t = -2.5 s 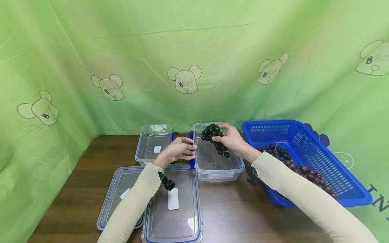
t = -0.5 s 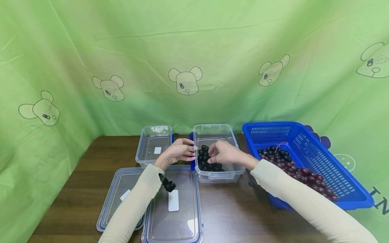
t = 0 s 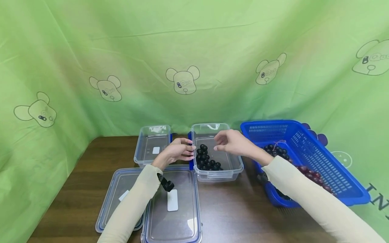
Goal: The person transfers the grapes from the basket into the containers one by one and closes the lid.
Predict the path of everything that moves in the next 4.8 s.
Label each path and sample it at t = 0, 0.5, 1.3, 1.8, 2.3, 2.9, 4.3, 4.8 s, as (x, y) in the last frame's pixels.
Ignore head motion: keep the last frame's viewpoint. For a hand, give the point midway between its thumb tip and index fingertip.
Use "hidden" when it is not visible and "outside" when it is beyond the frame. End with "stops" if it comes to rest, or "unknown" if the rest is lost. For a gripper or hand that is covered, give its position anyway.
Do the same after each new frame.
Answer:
black grape bunch: (276, 151) (276, 151) (276, 151) (276, 151) (276, 151) (275, 150) (275, 132) (269, 124)
right hand: (225, 145) (245, 126) (280, 134) (282, 142) (282, 149) (281, 148) (287, 126) (285, 117)

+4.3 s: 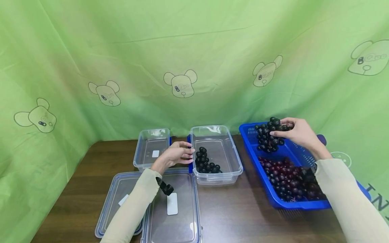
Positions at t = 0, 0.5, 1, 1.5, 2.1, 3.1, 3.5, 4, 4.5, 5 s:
black grape bunch: (270, 134) (265, 126) (252, 125) (234, 133) (225, 149) (222, 156) stops
right hand: (285, 127) (283, 118) (268, 117) (248, 124) (235, 141) (230, 149) (228, 148) (225, 147) (225, 144) (236, 130)

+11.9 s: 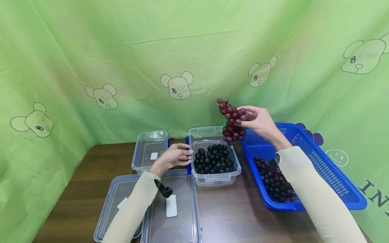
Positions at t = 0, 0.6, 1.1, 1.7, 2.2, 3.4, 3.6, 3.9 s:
red grape bunch: (233, 120) (216, 124) (210, 129) (207, 138) stops
left hand: (202, 150) (202, 149) (202, 149) (202, 149) (202, 149) (202, 149) (201, 149) (195, 145)
right hand: (246, 116) (229, 121) (222, 126) (220, 134) (215, 134) (220, 133) (222, 132) (233, 125)

